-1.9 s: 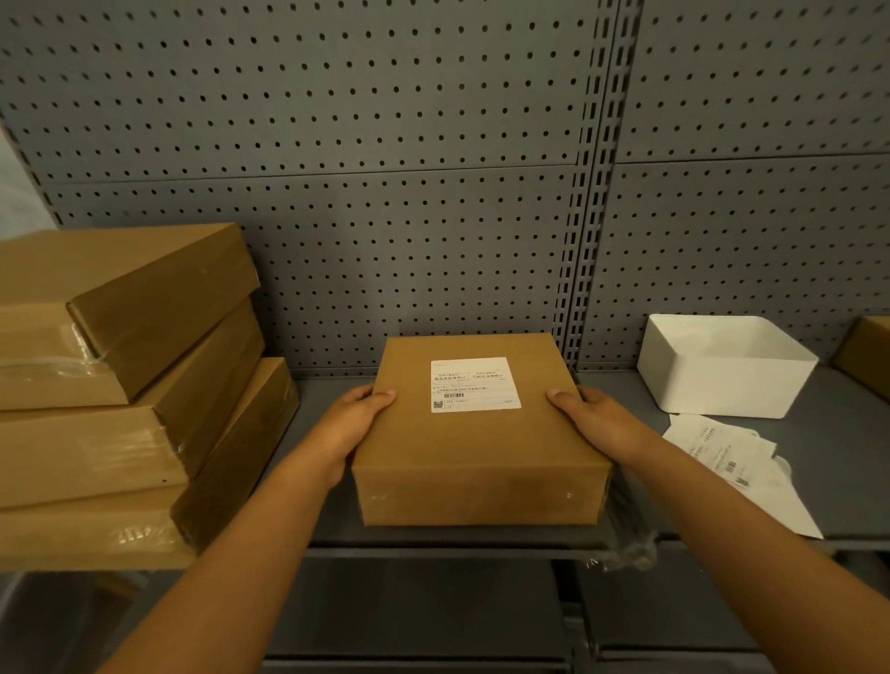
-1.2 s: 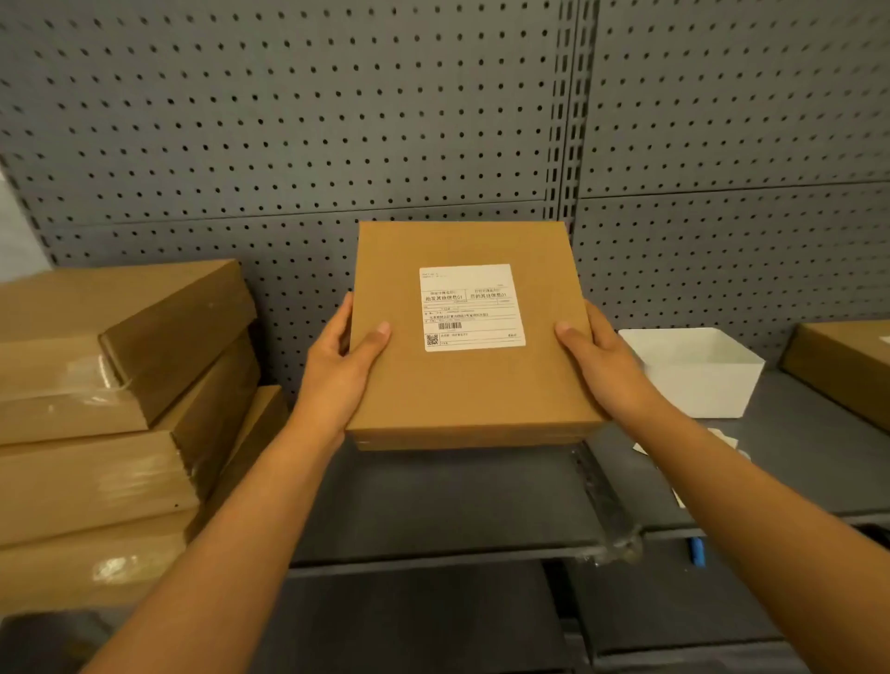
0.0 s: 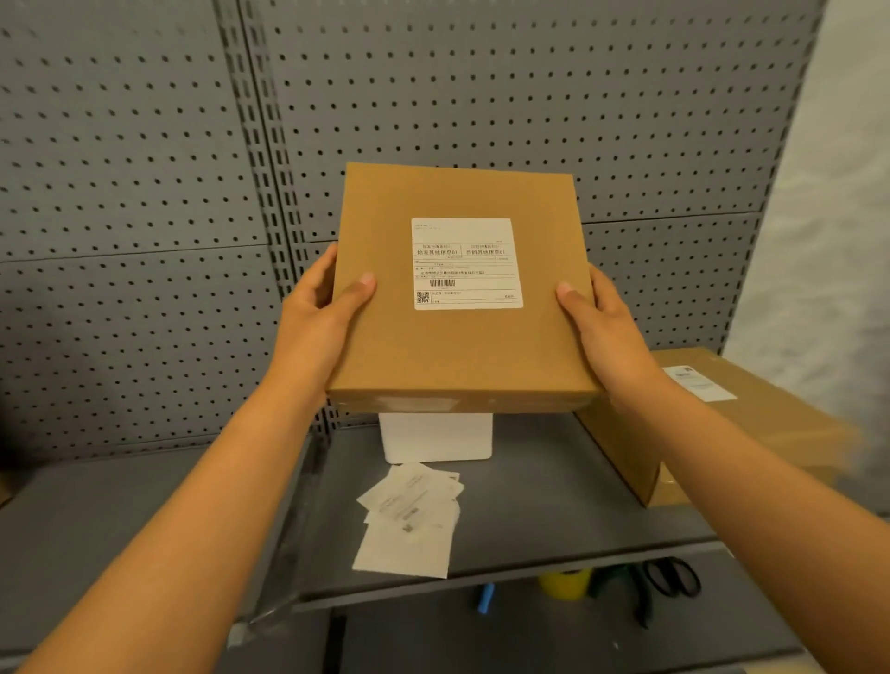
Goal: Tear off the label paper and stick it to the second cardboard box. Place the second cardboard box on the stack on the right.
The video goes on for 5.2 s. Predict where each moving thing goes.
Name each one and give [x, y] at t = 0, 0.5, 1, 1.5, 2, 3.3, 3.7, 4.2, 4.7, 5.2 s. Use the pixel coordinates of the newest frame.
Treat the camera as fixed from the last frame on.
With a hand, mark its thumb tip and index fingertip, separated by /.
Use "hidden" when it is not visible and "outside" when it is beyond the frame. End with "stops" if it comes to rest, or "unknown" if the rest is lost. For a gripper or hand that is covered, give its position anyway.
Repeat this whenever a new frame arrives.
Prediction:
cardboard box with white label: [463, 286] [572, 316] [620, 356] [618, 363] [620, 378] [629, 347] stops
left hand: [369, 273]/[337, 240] [532, 294]/[497, 283] [651, 342]/[621, 322] [652, 338]/[637, 330] [647, 343]/[641, 352] [654, 333]/[633, 299] [457, 367]/[442, 330] [63, 410]/[67, 363] outside outside
right hand: [564, 278]/[566, 262] [709, 303]/[713, 295] [803, 325]/[790, 307] [793, 320]/[780, 309] [770, 327]/[757, 326] [699, 325]/[674, 278] [517, 367]/[495, 319] [218, 402]/[222, 352] outside outside

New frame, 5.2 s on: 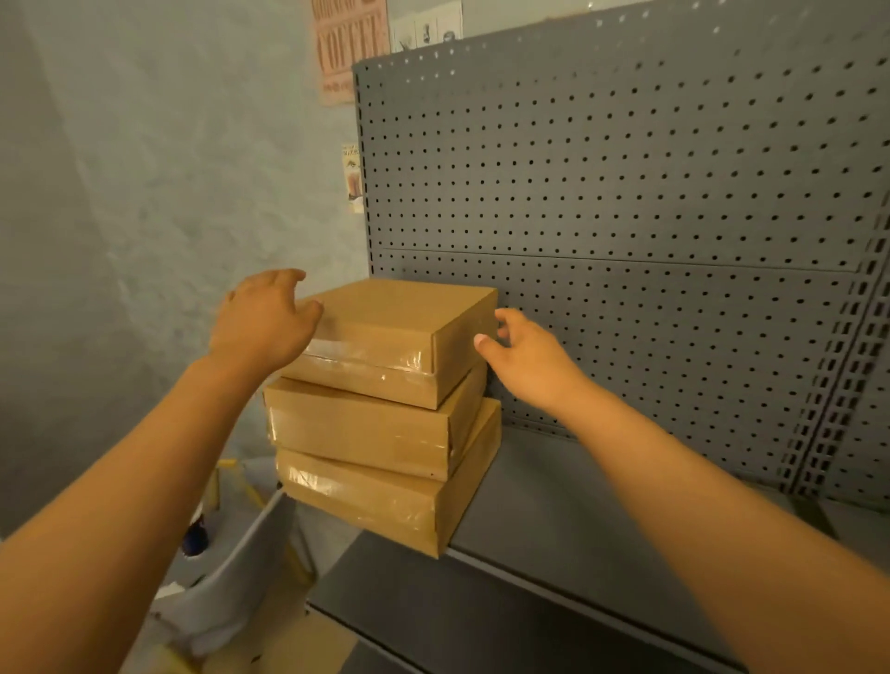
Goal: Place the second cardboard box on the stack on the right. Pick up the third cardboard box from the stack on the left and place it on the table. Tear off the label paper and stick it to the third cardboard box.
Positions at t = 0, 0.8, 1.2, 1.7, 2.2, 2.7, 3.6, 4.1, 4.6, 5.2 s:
taped brown cardboard box: [389, 338] [422, 312] [549, 318] [722, 436] [715, 524] [718, 529] stops
left hand: [316, 299]/[298, 271] [329, 298]/[328, 294] [461, 296]/[440, 299] [651, 409]/[596, 376] [643, 471]/[608, 449] [640, 475]/[607, 459] [853, 507]/[852, 470] outside outside outside
right hand: [473, 330]/[493, 308] [489, 323]/[505, 320] [649, 325]/[674, 318] [861, 449]/[877, 435] [819, 524]/[845, 516] [813, 526]/[837, 520] outside outside outside outside

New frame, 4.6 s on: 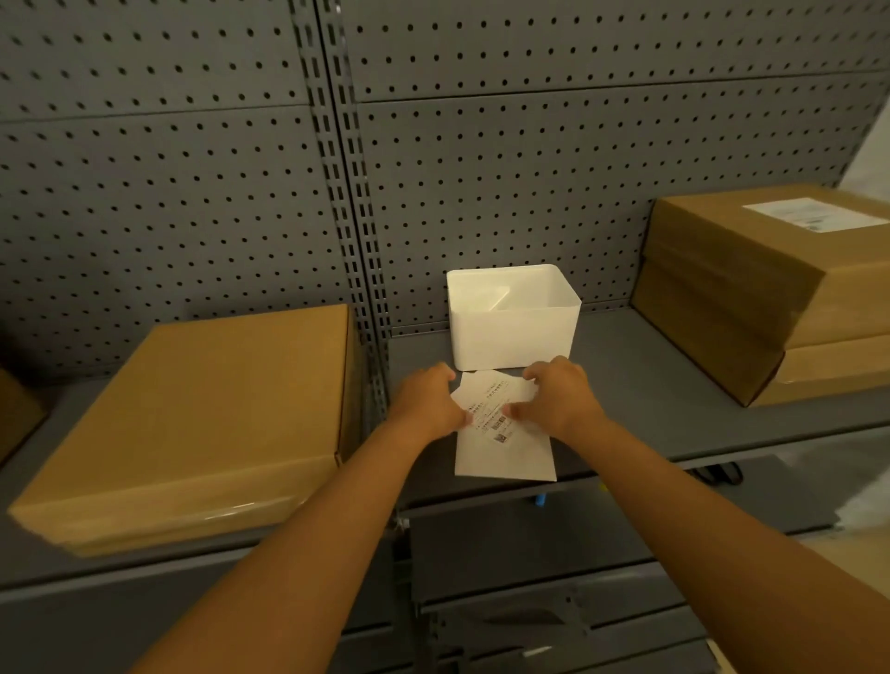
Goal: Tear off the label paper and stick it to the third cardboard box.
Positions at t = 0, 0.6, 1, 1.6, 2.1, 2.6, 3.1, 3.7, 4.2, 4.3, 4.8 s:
printed shipping label: [494, 404] [499, 365] [503, 357] [507, 359] [502, 408] [502, 415] [499, 405] [499, 415] [494, 424] [494, 424] [486, 424]
left hand: [472, 419]/[451, 377] [464, 354]/[454, 354] [453, 337]/[462, 351] [455, 350]/[455, 350] [453, 369]/[461, 365] [460, 371]/[471, 378] [468, 364]/[464, 379] [461, 356]/[460, 361] [460, 361]/[459, 349] [457, 361]/[460, 349] [450, 360]/[452, 347]
right hand: [502, 405]/[524, 375] [537, 341]/[540, 347] [547, 341]/[550, 343] [549, 343]/[549, 334] [468, 367]/[464, 351] [469, 373]/[467, 361] [477, 361]/[474, 356] [466, 372]/[465, 359] [464, 374]/[466, 369] stops

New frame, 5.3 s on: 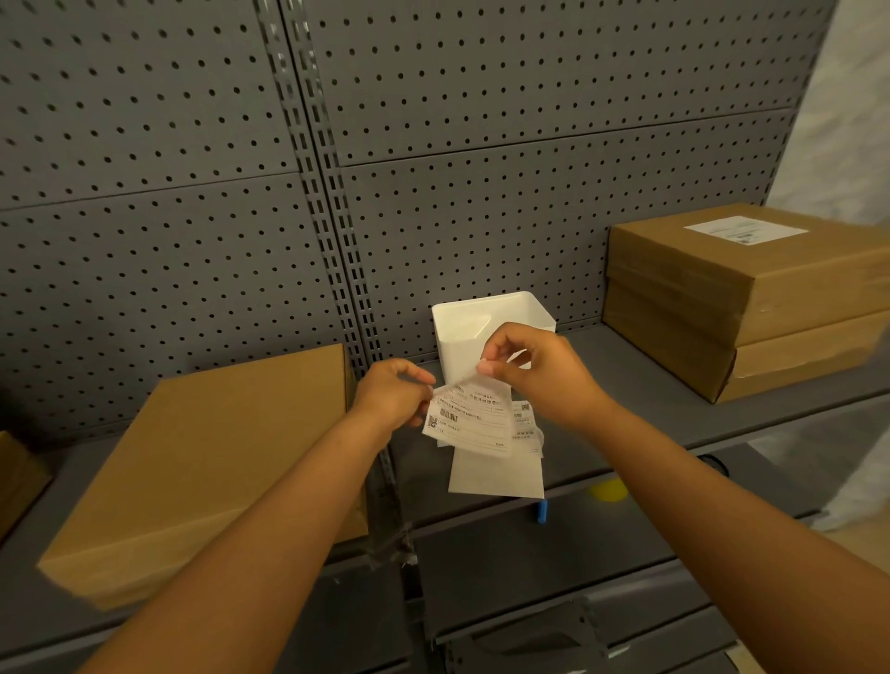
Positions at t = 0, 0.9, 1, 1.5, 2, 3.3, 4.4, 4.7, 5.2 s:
printed shipping label: [470, 413] [518, 352] [526, 343] [569, 345] [502, 343] [413, 336] [199, 372] [204, 380] [205, 363]
white label backing paper: hidden [445, 425] [444, 426] [445, 442] stops
left hand: [427, 387]/[432, 381] [404, 395]/[414, 392] [402, 395]/[413, 392] [404, 397]/[416, 395] [447, 330]/[460, 346] [388, 344]/[373, 313] [146, 379]/[144, 370] [147, 381]/[140, 379] [152, 365]/[147, 362]
right hand: [477, 362]/[484, 364] [556, 318]/[563, 323] [568, 312]/[574, 316] [601, 300]/[605, 308] [540, 302]/[546, 310] [434, 317]/[441, 324] [245, 357]/[252, 359] [253, 364]/[255, 367] [253, 353]/[257, 361]

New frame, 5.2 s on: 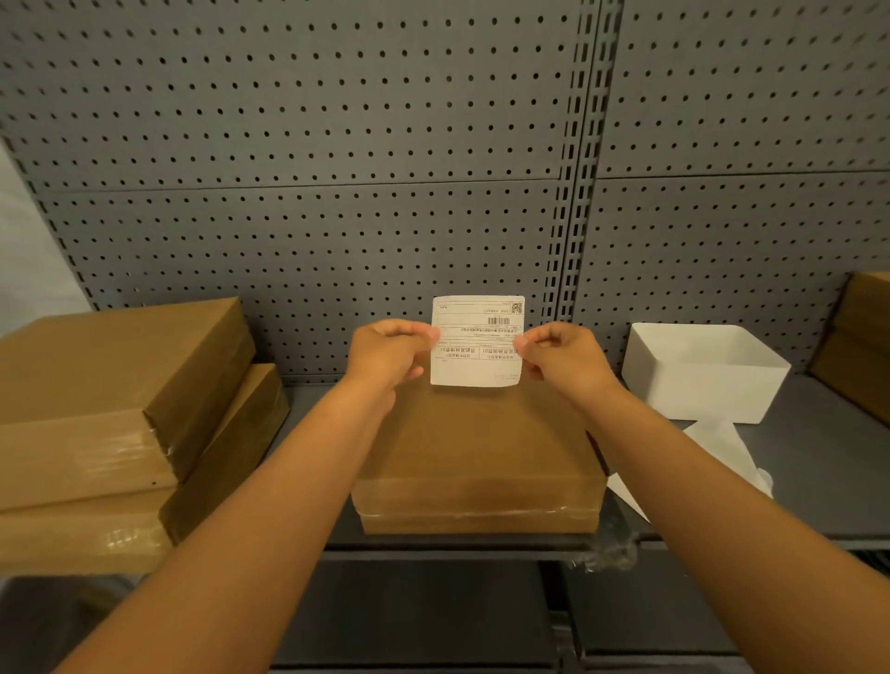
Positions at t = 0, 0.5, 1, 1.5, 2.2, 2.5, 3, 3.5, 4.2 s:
printed shipping label: [477, 341] [471, 382] [471, 388] [473, 385] [475, 383] [476, 382] [477, 383] stops
left hand: [436, 333]/[434, 331] [433, 375]/[428, 376] [438, 378]/[431, 382] [438, 383]/[427, 384] [442, 380]/[425, 386] [434, 382]/[423, 390] [430, 378]/[420, 388] [435, 386]/[422, 389] [445, 374]/[450, 355]
right hand: [515, 339]/[520, 347] [508, 376]/[516, 381] [505, 389]/[516, 385] [509, 391]/[520, 388] [505, 375]/[511, 381] [508, 373]/[512, 382] [511, 370]/[517, 381] [517, 381]/[526, 387] [523, 374]/[517, 357]

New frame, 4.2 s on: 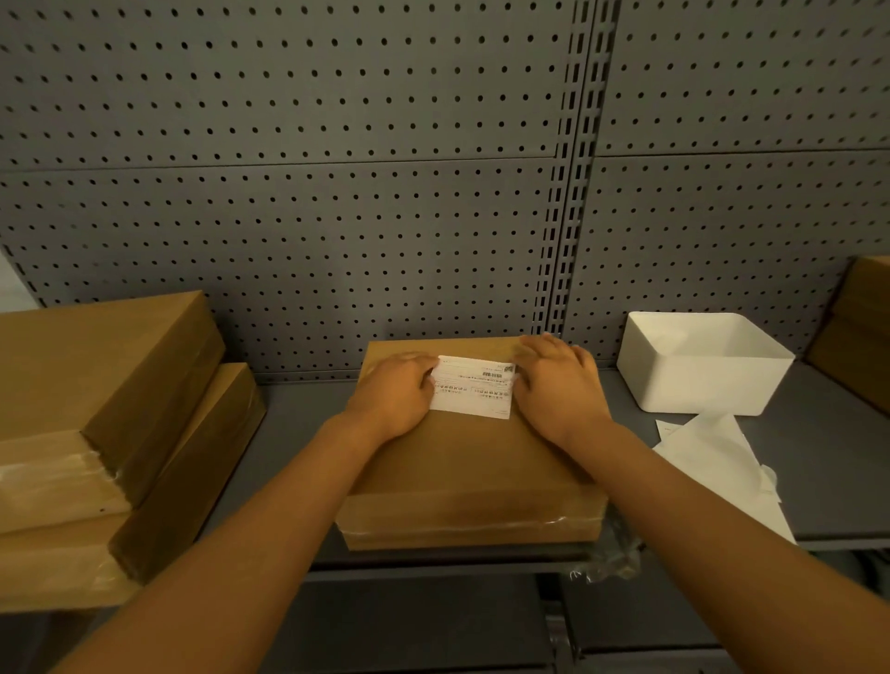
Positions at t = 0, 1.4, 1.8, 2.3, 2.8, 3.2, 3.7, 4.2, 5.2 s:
left hand: [434, 371]/[438, 350] [416, 380]/[424, 354] [429, 393]/[439, 364] [415, 408]/[425, 381] [457, 391]/[462, 359] [459, 379]/[461, 351] [451, 370]/[456, 344] [433, 380]/[433, 350] [364, 401]/[369, 397]
right hand: [517, 370]/[510, 352] [501, 386]/[503, 379] [497, 395]/[495, 373] [499, 420]/[486, 393] [482, 403]/[477, 368] [465, 392]/[466, 362] [476, 377]/[478, 355] [498, 386]/[500, 355] [551, 400]/[548, 406]

